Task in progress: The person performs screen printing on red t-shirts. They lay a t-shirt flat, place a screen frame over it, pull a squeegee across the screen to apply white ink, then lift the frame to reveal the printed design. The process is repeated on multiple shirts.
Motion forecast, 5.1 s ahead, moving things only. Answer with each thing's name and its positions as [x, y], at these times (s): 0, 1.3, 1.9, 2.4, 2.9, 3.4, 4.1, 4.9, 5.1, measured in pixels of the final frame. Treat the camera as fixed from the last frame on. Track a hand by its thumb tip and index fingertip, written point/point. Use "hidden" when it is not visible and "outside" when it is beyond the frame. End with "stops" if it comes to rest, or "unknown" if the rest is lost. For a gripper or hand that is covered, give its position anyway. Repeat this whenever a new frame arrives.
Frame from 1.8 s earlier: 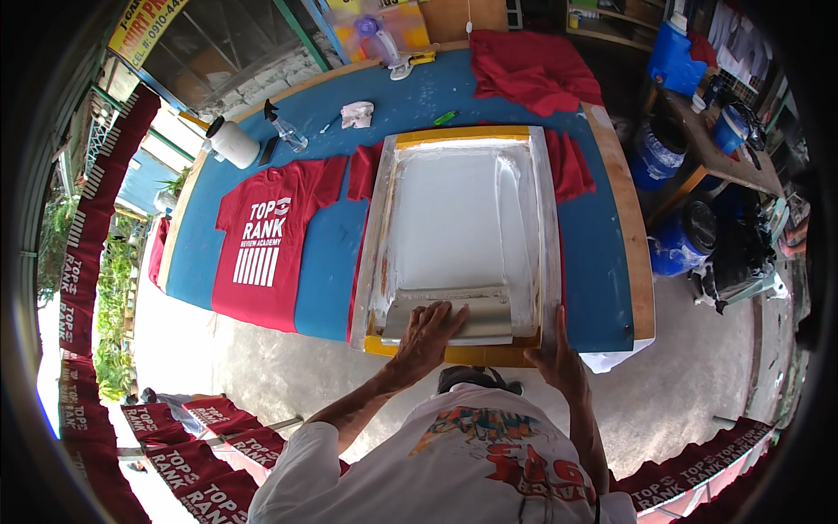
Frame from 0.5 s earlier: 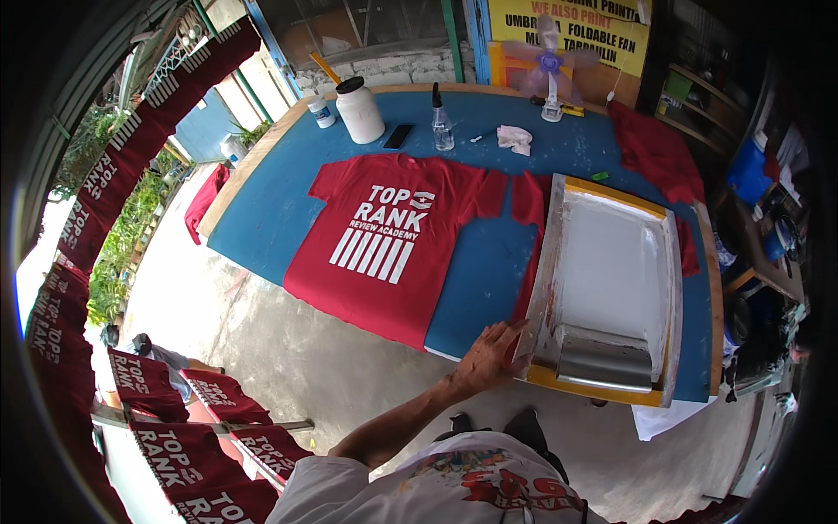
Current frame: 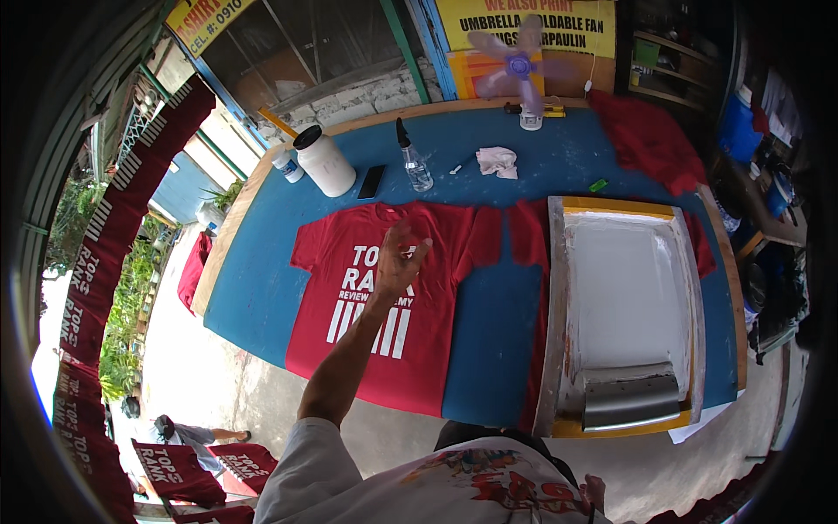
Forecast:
clear spray bottle with black trigger: [414, 161] [493, 233] [570, 241] [613, 267] [623, 326] [534, 380] [516, 341] [456, 166] [421, 166]
left hand: [429, 243]/[406, 220] [547, 232]/[536, 227] [622, 242]/[601, 236] [661, 281]/[644, 269] [667, 344]/[652, 330] [582, 394]/[570, 376] [562, 306]/[548, 292] [437, 130]/[430, 135] [401, 134]/[391, 142]
right hand: [588, 471]/[588, 472] [511, 517]/[515, 514] [502, 512]/[503, 511] [508, 505]/[505, 506] [514, 502]/[510, 504] [526, 496]/[523, 497] [542, 491]/[540, 493] [549, 499]/[547, 503] [549, 510]/[547, 514]

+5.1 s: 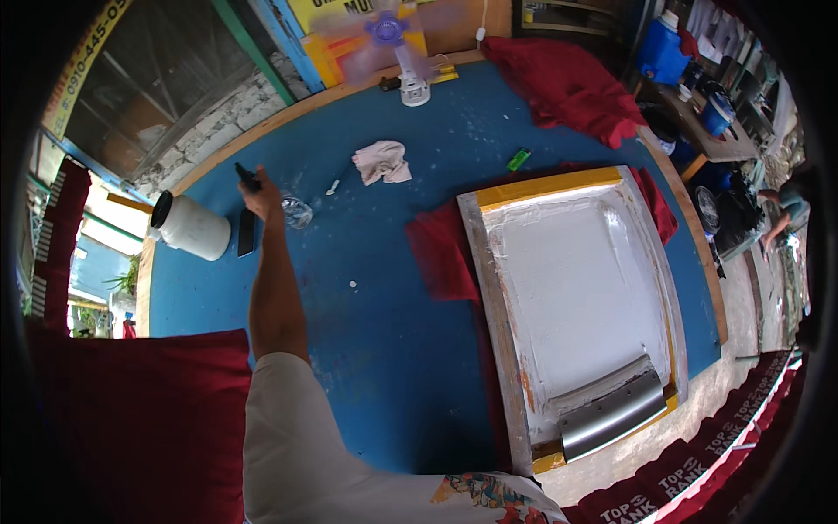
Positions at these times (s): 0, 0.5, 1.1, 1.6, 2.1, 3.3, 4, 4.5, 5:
plain red t-shirt: hidden hidden hidden hidden hidden [533, 111] [745, 260] [790, 322] [755, 431]
left hand: [259, 164]/[252, 176] [297, 192]/[273, 199] [593, 247]/[569, 223] [725, 305]/[720, 296] [760, 308]/[750, 309] [510, 95]/[500, 105] [729, 189]/[723, 192] [801, 348]/[798, 349] [761, 450]/[758, 443]
right hand: [559, 491]/[558, 493] [568, 494]/[568, 496] [629, 457]/[623, 462] [702, 397]/[696, 396] [751, 306]/[757, 282] [726, 233]/[724, 233] [781, 249]/[767, 235] [788, 327]/[784, 333] [747, 411]/[743, 418]

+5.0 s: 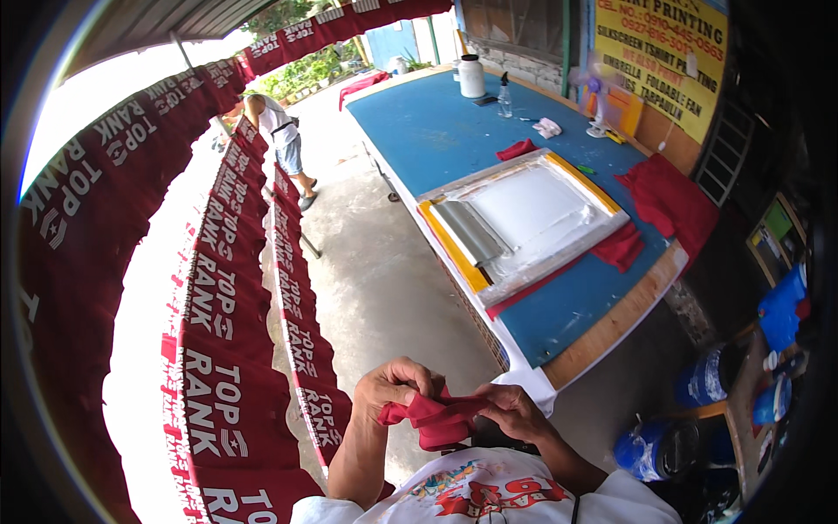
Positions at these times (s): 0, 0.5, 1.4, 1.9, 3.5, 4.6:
plain red t-shirt: [439, 417] [372, 292] [338, 158] [365, 149] [455, 137] [447, 161]
left hand: [405, 397]/[418, 404] [373, 279]/[369, 271] [331, 100]/[331, 104] [344, 106]/[343, 111] [464, 86]/[462, 89] [386, 147]/[382, 148]
right hand: [472, 407]/[461, 404] [361, 261]/[368, 270] [368, 215]/[378, 221] [408, 173]/[408, 181] [535, 128]/[541, 137] [429, 217]/[421, 225]

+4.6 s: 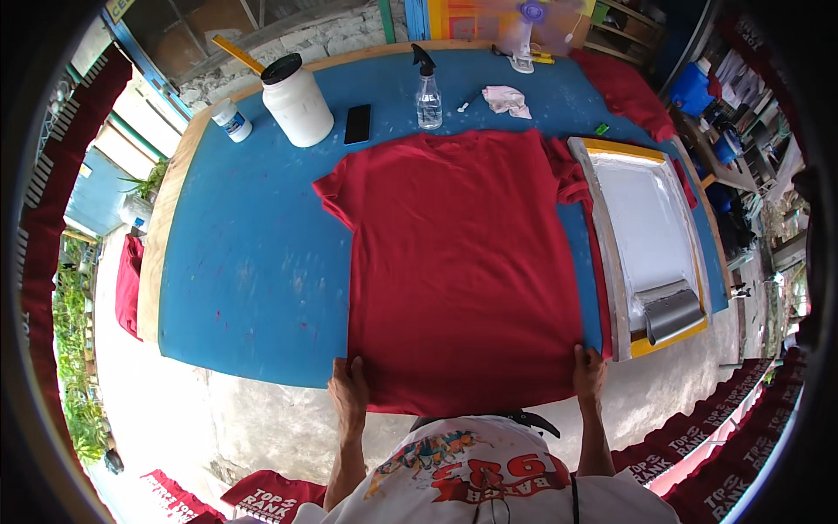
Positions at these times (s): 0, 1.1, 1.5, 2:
left hand: [357, 360]/[350, 368] [452, 221]/[416, 193] [420, 378]/[372, 349] [462, 366]/[401, 337]
right hand: [579, 347]/[583, 360] [456, 238]/[490, 206] [518, 368]/[569, 330] [535, 350]/[580, 319]

